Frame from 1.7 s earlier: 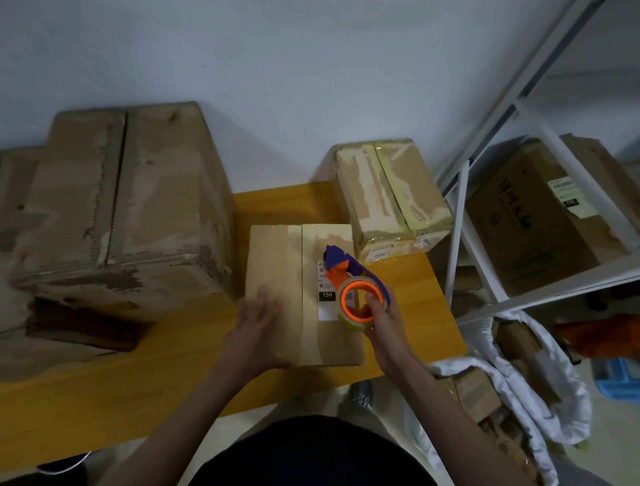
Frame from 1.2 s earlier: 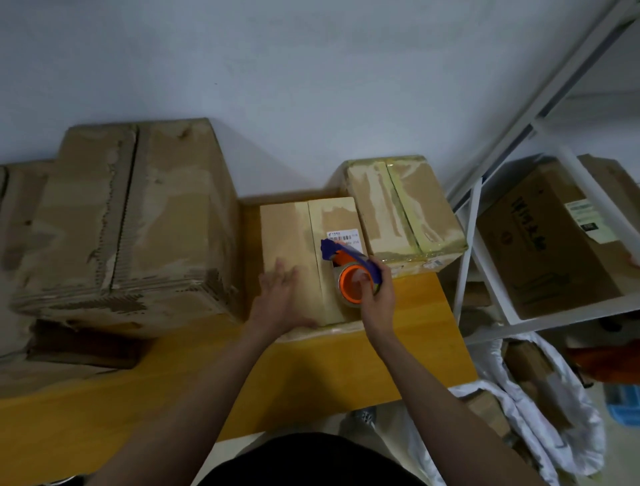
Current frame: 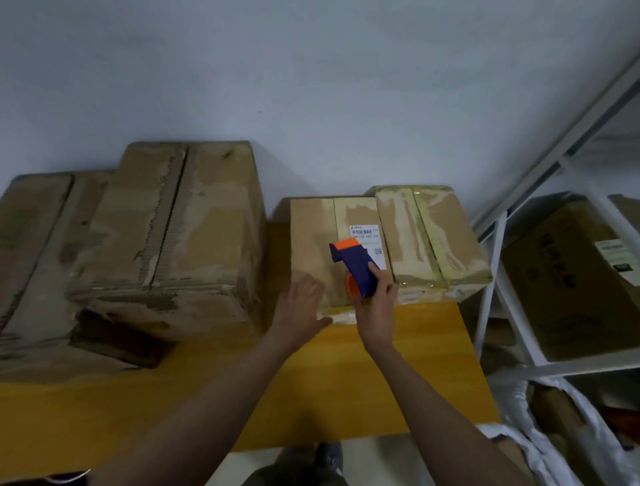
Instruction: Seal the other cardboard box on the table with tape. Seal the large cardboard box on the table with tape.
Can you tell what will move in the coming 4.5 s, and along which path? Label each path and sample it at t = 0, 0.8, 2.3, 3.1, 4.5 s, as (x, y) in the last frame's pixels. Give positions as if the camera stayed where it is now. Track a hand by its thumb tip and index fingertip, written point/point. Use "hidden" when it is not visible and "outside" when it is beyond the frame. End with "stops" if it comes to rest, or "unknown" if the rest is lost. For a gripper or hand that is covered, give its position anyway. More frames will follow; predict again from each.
blue and orange tape dispenser: (356, 269) (280, 241) (218, 226) (195, 255) (166, 284)
large worn cardboard box: (175, 235) (173, 254) (190, 272) (163, 334) (95, 391)
left hand: (331, 316)/(323, 282) (208, 251)/(199, 227) (172, 219)/(167, 176) (145, 274)/(141, 236) (128, 220)/(141, 235)
right hand: (353, 289)/(371, 265) (277, 272)/(299, 234) (217, 256)/(236, 223) (197, 275)/(216, 249) (150, 320)/(193, 281)

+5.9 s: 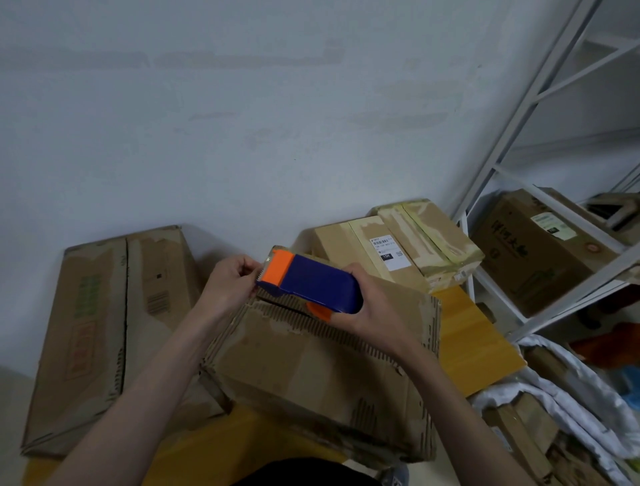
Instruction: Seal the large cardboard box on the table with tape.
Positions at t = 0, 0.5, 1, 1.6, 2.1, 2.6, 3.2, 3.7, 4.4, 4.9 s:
blue and orange tape dispenser: (313, 285) (335, 296) (419, 282) (421, 284) (374, 267) (416, 233) (401, 253) (391, 266) (411, 220) (359, 219)
large worn cardboard box: (325, 356) (325, 356) (325, 356) (321, 330) (284, 295) (277, 289) stops
left hand: (264, 266)/(266, 275) (277, 270)/(271, 281) (398, 353)/(363, 274) (442, 386)/(391, 291) (358, 356)/(349, 263) (393, 229)/(391, 225) (386, 250)/(378, 253) (367, 273)/(366, 276) (373, 201)/(372, 213) (297, 205)/(296, 204)
right hand: (316, 311)/(330, 277) (338, 322)/(350, 284) (424, 306)/(433, 285) (424, 301)/(435, 292) (370, 284)/(389, 280) (415, 251)/(431, 243) (401, 263)/(414, 256) (395, 277)/(404, 266) (419, 237)/(422, 223) (360, 239)/(378, 216)

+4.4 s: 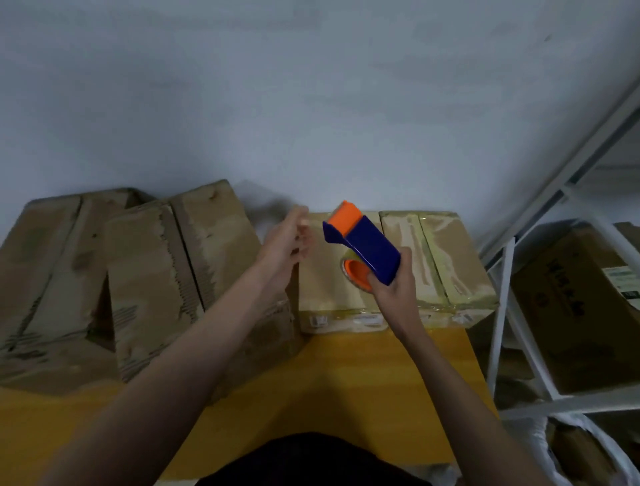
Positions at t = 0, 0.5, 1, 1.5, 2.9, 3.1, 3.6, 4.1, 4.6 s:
blue and orange tape dispenser: (362, 245) (263, 233) (211, 232) (182, 230) (176, 248) (167, 254) (192, 288) (176, 285) (187, 283)
large worn cardboard box: (195, 286) (195, 286) (195, 286) (189, 282) (228, 307) (230, 310) (222, 306) (213, 305) (209, 299)
left hand: (311, 212)/(313, 225) (208, 201)/(208, 200) (143, 170)/(141, 182) (149, 174)/(152, 180) (179, 203)/(180, 214) (179, 205)/(176, 220) (169, 206)/(182, 195) (164, 277)/(190, 235) (171, 273)/(195, 234)
right hand: (360, 269)/(379, 251) (261, 258)/(288, 235) (205, 254)/(236, 227) (170, 251)/(205, 239) (171, 280)/(188, 248) (163, 284)/(179, 256) (188, 319)/(198, 292) (163, 311)/(201, 288) (174, 302)/(212, 282)

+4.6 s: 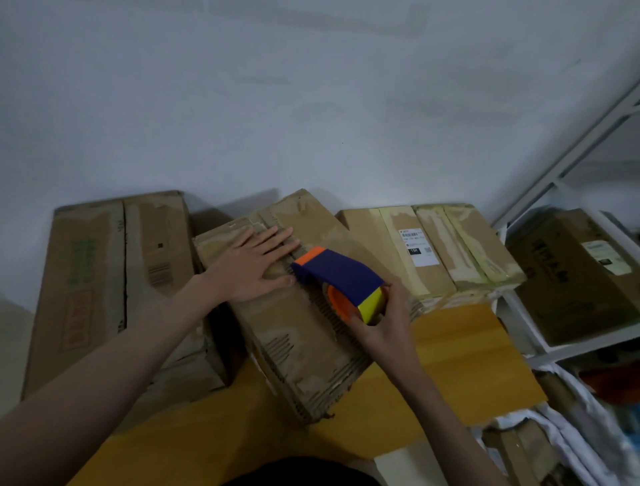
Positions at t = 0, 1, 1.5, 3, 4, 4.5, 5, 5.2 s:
blue and orange tape dispenser: (342, 284) (383, 323) (370, 331) (442, 392) (504, 461) (442, 412) (436, 431) (444, 421)
large worn cardboard box: (300, 301) (302, 303) (304, 304) (335, 330) (340, 339) (340, 335) (342, 336) (347, 339)
left hand: (293, 277)/(299, 236) (295, 281)/(302, 239) (301, 290)/(306, 246) (366, 386)/(364, 309) (365, 373)/(365, 306) (371, 378)/(366, 306) (369, 377)/(369, 307) (380, 388)/(371, 305)
right hand: (337, 303)/(367, 280) (389, 342)/(409, 315) (362, 349)/(387, 318) (435, 421)/(459, 378) outside/(514, 435) (427, 408)/(427, 387) (419, 413)/(427, 410) (429, 398)/(433, 390)

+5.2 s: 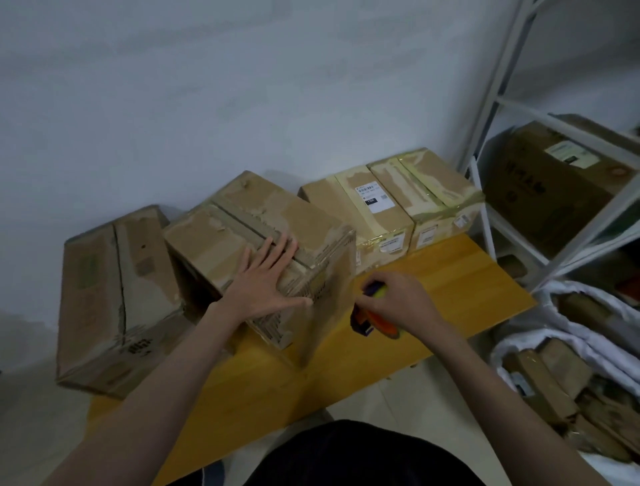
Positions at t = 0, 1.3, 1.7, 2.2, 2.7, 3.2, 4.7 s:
blue and orange tape dispenser: (372, 311) (307, 239) (319, 236) (314, 239) (314, 245) (293, 218) (254, 221)
large worn cardboard box: (265, 259) (264, 291) (272, 285) (274, 283) (275, 288) (283, 318) (269, 318)
left hand: (313, 297)/(295, 236) (307, 308)/(279, 272) (281, 243)/(262, 223) (262, 214)/(250, 198) (263, 215)/(248, 203) (273, 235)/(261, 220) (186, 197)/(203, 209)
right hand: (354, 295)/(361, 291) (318, 231)/(325, 218) (331, 234)/(339, 221) (329, 237)/(336, 224) (325, 250)/(333, 228) (297, 214)/(312, 206) (266, 242)/(267, 210)

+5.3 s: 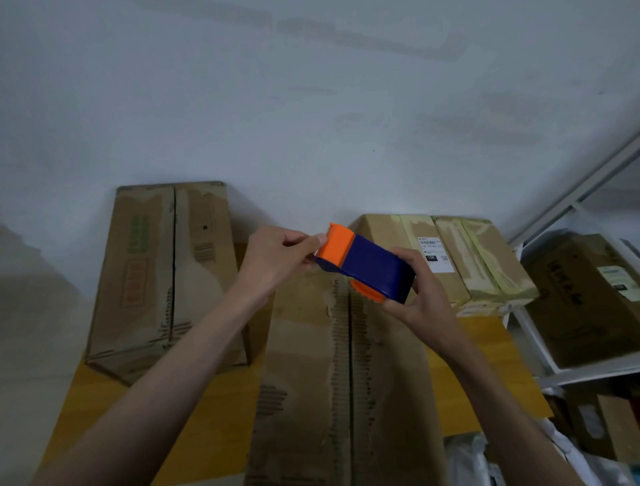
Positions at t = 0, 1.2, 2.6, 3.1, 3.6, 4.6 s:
blue and orange tape dispenser: (365, 265) (363, 246) (363, 248) (374, 257) (399, 280) (481, 322)
large worn cardboard box: (348, 376) (348, 376) (344, 357) (326, 370) (319, 385) (333, 387)
left hand: (322, 234)/(323, 239) (301, 233)/(292, 225) (301, 249)/(288, 224) (339, 277)/(321, 243) (355, 294)/(344, 253) (371, 300)/(367, 260)
right hand: (374, 298)/(384, 251) (371, 265)/(377, 225) (379, 260)/(385, 238) (390, 274)/(394, 265) (405, 298)/(413, 292) (505, 343)/(493, 329)

